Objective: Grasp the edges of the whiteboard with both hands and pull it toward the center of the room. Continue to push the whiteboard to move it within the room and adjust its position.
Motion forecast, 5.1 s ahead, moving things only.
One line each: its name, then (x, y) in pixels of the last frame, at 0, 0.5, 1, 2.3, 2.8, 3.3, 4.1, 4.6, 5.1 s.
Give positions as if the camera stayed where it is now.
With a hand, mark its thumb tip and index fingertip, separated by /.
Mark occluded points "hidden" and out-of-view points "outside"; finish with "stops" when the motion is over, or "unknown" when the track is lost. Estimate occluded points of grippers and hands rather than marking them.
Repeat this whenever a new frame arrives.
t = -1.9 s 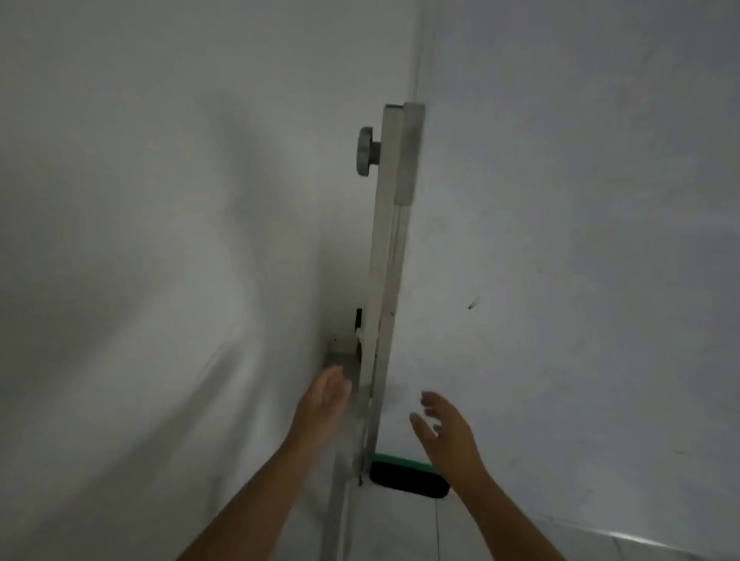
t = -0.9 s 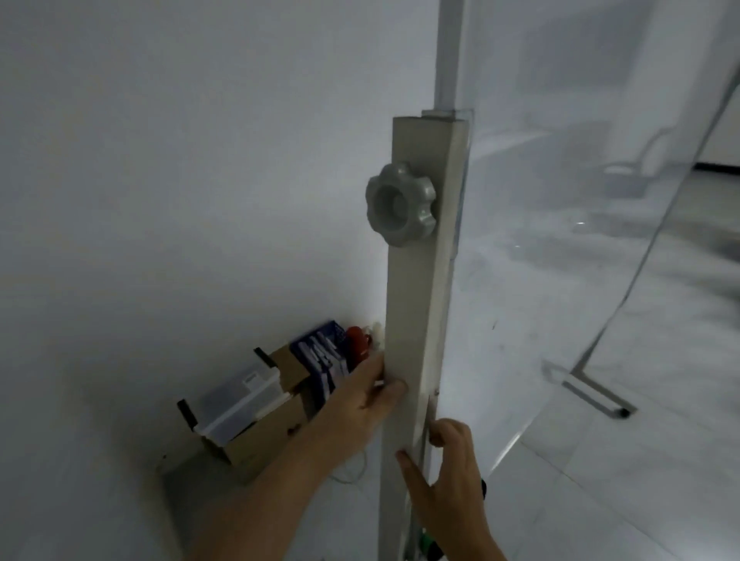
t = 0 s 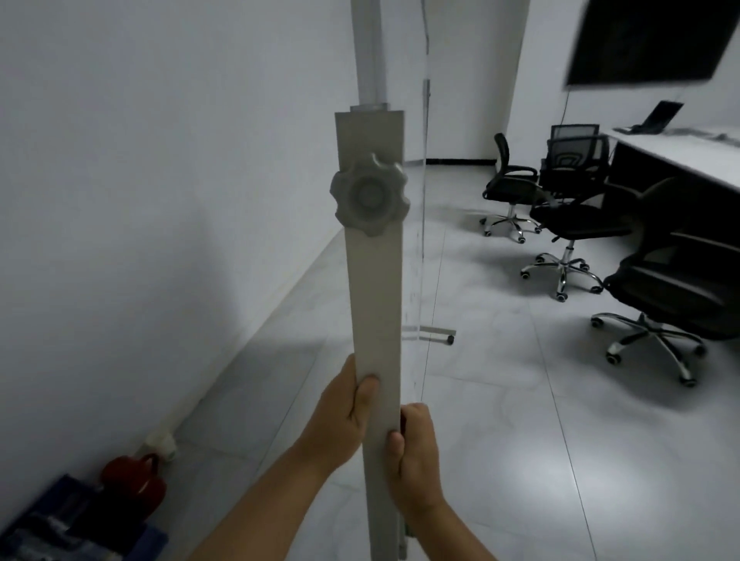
rolling whiteboard: (391, 254) (430, 201) (428, 157) (437, 126) (439, 119) stops
left hand: (373, 376)/(390, 374) (418, 242)/(424, 243) (429, 170)/(430, 183) (430, 135)/(434, 134) (428, 128)/(432, 134) (425, 125)/(428, 129) (430, 119)/(431, 120) (431, 122)/(433, 120) (430, 132)/(432, 132)
right hand: (390, 424)/(383, 421) (424, 270)/(421, 283) (432, 204)/(429, 210) (435, 145)/(436, 150) (435, 135)/(438, 139) (433, 129)/(436, 130) (433, 127)/(439, 127) (432, 130)/(436, 128) (424, 147)/(433, 144)

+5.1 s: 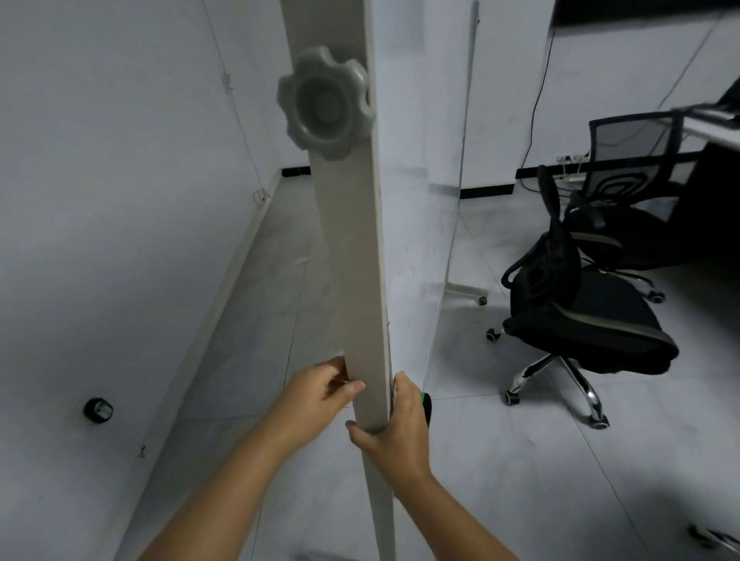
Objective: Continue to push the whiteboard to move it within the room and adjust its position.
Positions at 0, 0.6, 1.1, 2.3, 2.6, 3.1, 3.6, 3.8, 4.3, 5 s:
rolling whiteboard: (399, 214) (389, 217) (403, 249) outside (657, 308) (503, 182) (441, 129) (417, 115) (389, 93) (369, 74)
left hand: (363, 377)/(372, 365) (352, 375)/(351, 364) (375, 453)/(379, 439) unknown
right hand: (341, 424)/(384, 379) (335, 422)/(374, 369) (357, 508)/(393, 431) outside outside/(629, 526) (548, 346)/(509, 319) (451, 229)/(439, 231) (429, 194)/(421, 196) (392, 159)/(391, 160) (370, 132)/(373, 127)

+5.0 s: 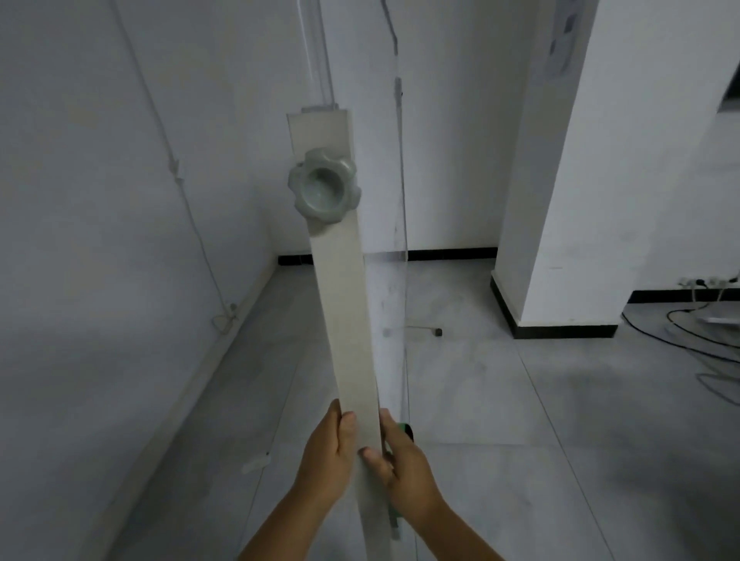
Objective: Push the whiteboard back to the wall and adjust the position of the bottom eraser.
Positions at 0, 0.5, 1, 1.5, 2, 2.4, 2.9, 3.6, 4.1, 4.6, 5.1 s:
rolling whiteboard: (368, 254) (364, 197) (368, 168) (359, 157) (318, 152) (283, 147) (289, 148) (297, 142) (289, 133) (283, 133) (269, 137)
left hand: (347, 397)/(346, 379) (352, 264)/(356, 267) (357, 217)/(361, 222) (348, 178)/(353, 190) (290, 175)/(299, 205) (250, 197)/(251, 193) (258, 203)/(248, 190) (252, 188)/(245, 183) (243, 172)/(241, 174) (241, 172)/(239, 160) (227, 170)/(224, 155)
right hand: (357, 445)/(373, 404) (360, 302)/(365, 287) (362, 250)/(371, 244) (351, 225)/(367, 233) (305, 229)/(327, 239) (251, 231)/(287, 242) (258, 250)/(273, 234) (258, 242)/(264, 224) (251, 203)/(260, 210) (246, 199)/(266, 182) (238, 185)/(255, 191)

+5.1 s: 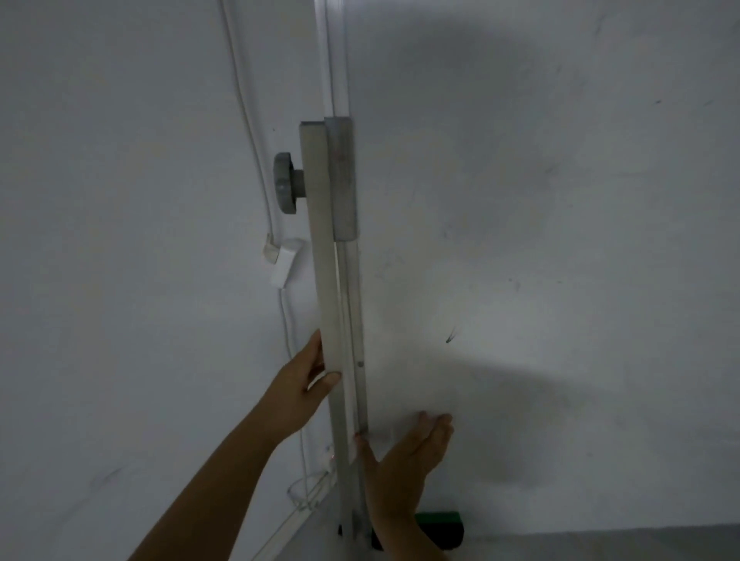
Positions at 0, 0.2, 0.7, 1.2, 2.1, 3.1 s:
rolling whiteboard: (532, 266) (535, 275) (614, 276) (625, 292) (473, 400) (490, 401)
green and black eraser: (430, 531) (430, 531) (430, 531) (430, 531) (414, 541) (425, 553)
left hand: (339, 370)/(341, 327) (337, 376)/(333, 331) (345, 427)/(335, 372) (382, 485)/(349, 430) (388, 544)/(365, 523) (409, 554)/(379, 531)
right hand: (361, 416)/(415, 409) (358, 453)/(416, 418) (427, 467)/(452, 444) (475, 513)/(502, 466) (478, 540)/(471, 527) outside/(495, 556)

